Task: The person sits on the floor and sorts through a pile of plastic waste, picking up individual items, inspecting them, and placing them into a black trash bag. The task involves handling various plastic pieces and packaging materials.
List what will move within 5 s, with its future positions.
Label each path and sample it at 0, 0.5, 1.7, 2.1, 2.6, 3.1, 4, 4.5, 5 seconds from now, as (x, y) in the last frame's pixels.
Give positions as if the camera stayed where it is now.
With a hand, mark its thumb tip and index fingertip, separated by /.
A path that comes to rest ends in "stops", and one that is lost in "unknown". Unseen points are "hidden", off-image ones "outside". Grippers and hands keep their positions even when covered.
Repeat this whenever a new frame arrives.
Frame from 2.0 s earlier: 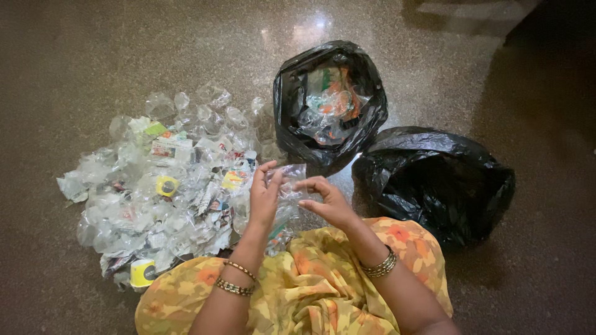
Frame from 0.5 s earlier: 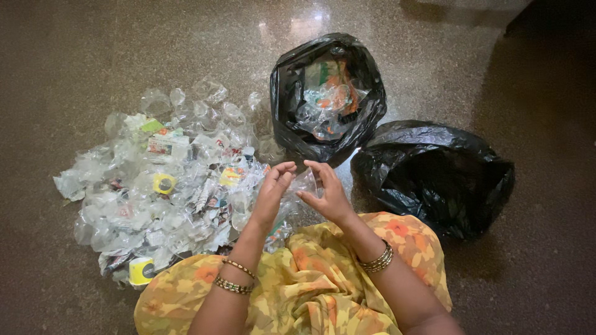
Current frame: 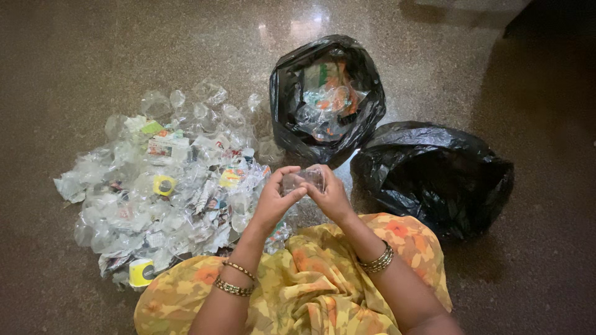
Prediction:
clear plastic cup: (303, 181) (301, 180) (292, 184) (301, 184) (302, 183) (297, 179) (325, 142) (333, 98) (329, 101)
left hand: (305, 190)/(298, 169) (300, 191)/(295, 170) (286, 186)/(282, 165) (291, 180)/(288, 162) (307, 197)/(300, 170) (295, 186)/(290, 175) (282, 176)/(270, 161) (279, 174)/(268, 161) (275, 172)/(265, 158)
right hand: (302, 183)/(309, 170) (307, 187)/(305, 170) (298, 200)/(300, 169) (299, 195)/(306, 162) (313, 178)/(312, 171) (308, 188)/(312, 152) (327, 157)/(346, 122) (325, 109)/(352, 77) (329, 147)/(345, 111)

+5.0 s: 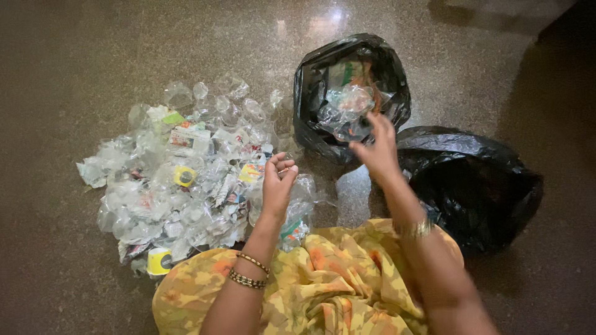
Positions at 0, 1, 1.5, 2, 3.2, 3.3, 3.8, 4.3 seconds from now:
clear plastic wrapper with green and orange print: (296, 221) (304, 202) (326, 167) (312, 155) (310, 166) (310, 173) (318, 155) (311, 159)
left hand: (294, 168)/(284, 154) (301, 169)/(305, 163) (287, 169)/(312, 171) (292, 170)/(300, 173) (287, 165)/(291, 167) (282, 162)/(284, 161) (307, 180)/(280, 149) (300, 176)/(304, 167)
right hand: (349, 146)/(369, 111) (335, 173)/(332, 173) (354, 160)/(352, 161) (350, 165)/(348, 159) (341, 175)/(340, 171) (343, 173)/(342, 170) (356, 166)/(353, 159) (335, 185)/(333, 182)

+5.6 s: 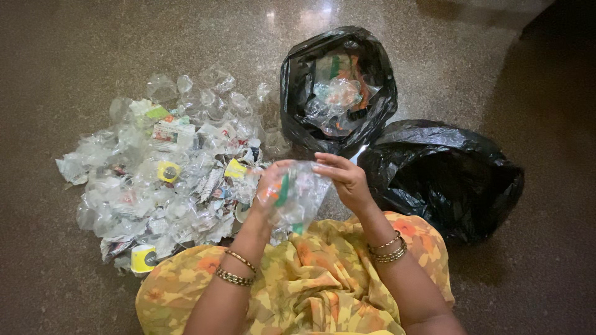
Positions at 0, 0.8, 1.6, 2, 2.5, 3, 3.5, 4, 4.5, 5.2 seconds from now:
clear plastic wrapper with green and orange print: (296, 194) (290, 152) (292, 157) (295, 153) (301, 152) (305, 156) (308, 174) stops
left hand: (292, 168)/(295, 162) (233, 164)/(270, 136) (295, 171)/(292, 149) (294, 168)/(304, 163) (302, 172)/(307, 164) (297, 174)/(302, 172) (311, 183)/(307, 171) (318, 188)/(307, 169) (319, 192)/(307, 170) (312, 189)/(305, 170)
right hand: (326, 173)/(315, 169) (328, 168)/(316, 159) (301, 191)/(316, 149) (308, 183)/(309, 161) (316, 176)/(316, 160) (306, 190)/(300, 171) (318, 178)/(312, 160) (314, 178)/(317, 164) (315, 176)/(319, 162) (325, 168)/(324, 153)

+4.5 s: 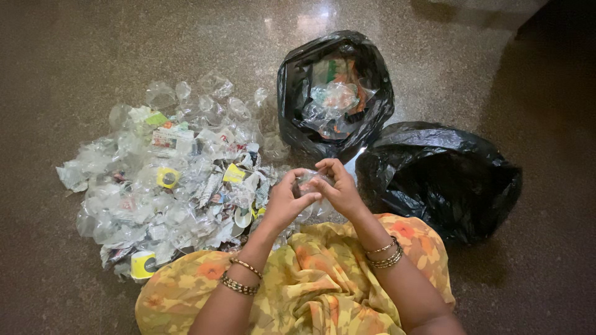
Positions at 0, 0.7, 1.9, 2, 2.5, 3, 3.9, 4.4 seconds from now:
clear plastic wrapper with green and orange print: (310, 183) (308, 182) (313, 177) (314, 176) (311, 179) (284, 165) (297, 174) (288, 167)
left hand: (318, 196)/(306, 174) (311, 193)/(304, 174) (315, 188)/(297, 169) (316, 186)/(301, 166) (309, 186)/(302, 170) (279, 172)/(272, 159) (292, 177)/(292, 167) (283, 171)/(283, 164)
right hand: (314, 180)/(318, 167) (324, 172)/(322, 157) (323, 169)/(319, 168) (326, 169)/(317, 169) (328, 173)/(315, 175) (332, 169)/(321, 157) (314, 181)/(306, 176) (339, 164)/(327, 161)

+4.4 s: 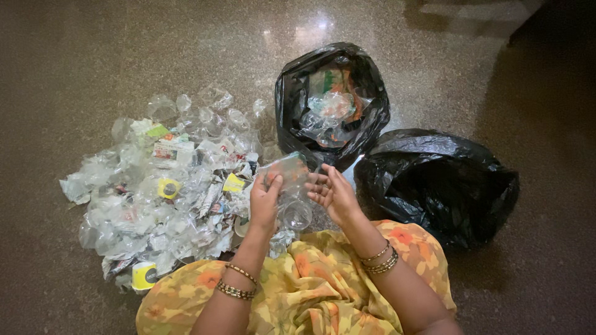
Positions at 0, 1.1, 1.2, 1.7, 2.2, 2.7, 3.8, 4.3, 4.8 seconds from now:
clear plastic wrapper with green and orange print: (284, 172) (296, 177) (291, 174) (301, 180) (304, 181) (290, 179) (307, 171) (329, 93) (307, 109)
left hand: (279, 177)/(279, 170) (293, 185)/(288, 178) (290, 183)/(279, 171) (299, 186)/(291, 171) (300, 185)/(292, 172) (282, 185)/(277, 164) (283, 182)/(270, 163) (287, 182)/(276, 165) (287, 179)/(277, 163)
right hand: (334, 169)/(323, 165) (310, 186)/(314, 166) (307, 187)/(324, 155) (300, 197)/(302, 172) (306, 186)/(307, 187) (311, 180)/(320, 154) (317, 175)/(324, 162) (331, 91)/(327, 91) (312, 118)/(304, 118)

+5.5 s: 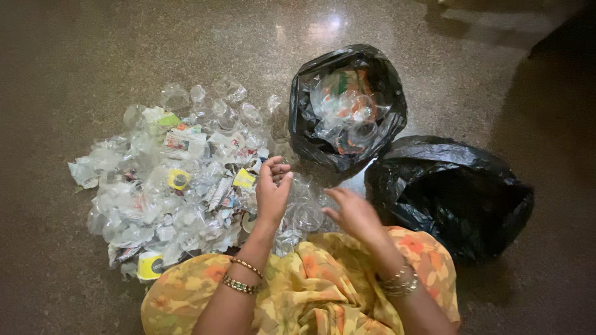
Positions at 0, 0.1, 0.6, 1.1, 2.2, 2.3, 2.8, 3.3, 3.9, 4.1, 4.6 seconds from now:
clear plastic cup: (308, 216) (308, 216) (311, 196) (315, 193) (317, 189) (319, 187) (304, 178) (312, 184) stops
left hand: (290, 175)/(280, 159) (291, 176)/(280, 160) (296, 175)/(286, 161) (309, 192)/(307, 174) (313, 200)/(309, 182) (312, 199)/(307, 179) (302, 186)/(293, 166) (308, 191)/(302, 167) (306, 191)/(299, 167) (302, 191)/(297, 168) (301, 193)/(296, 168)
right hand: (322, 210)/(327, 189) (315, 214)/(322, 192) (321, 187)/(317, 184) (324, 184)/(320, 181) (319, 191)/(324, 180) (323, 187)/(323, 182) (322, 192)/(311, 185) (321, 194)/(315, 175) (329, 185)/(331, 160) (324, 190)/(324, 164) (325, 195)/(325, 165)

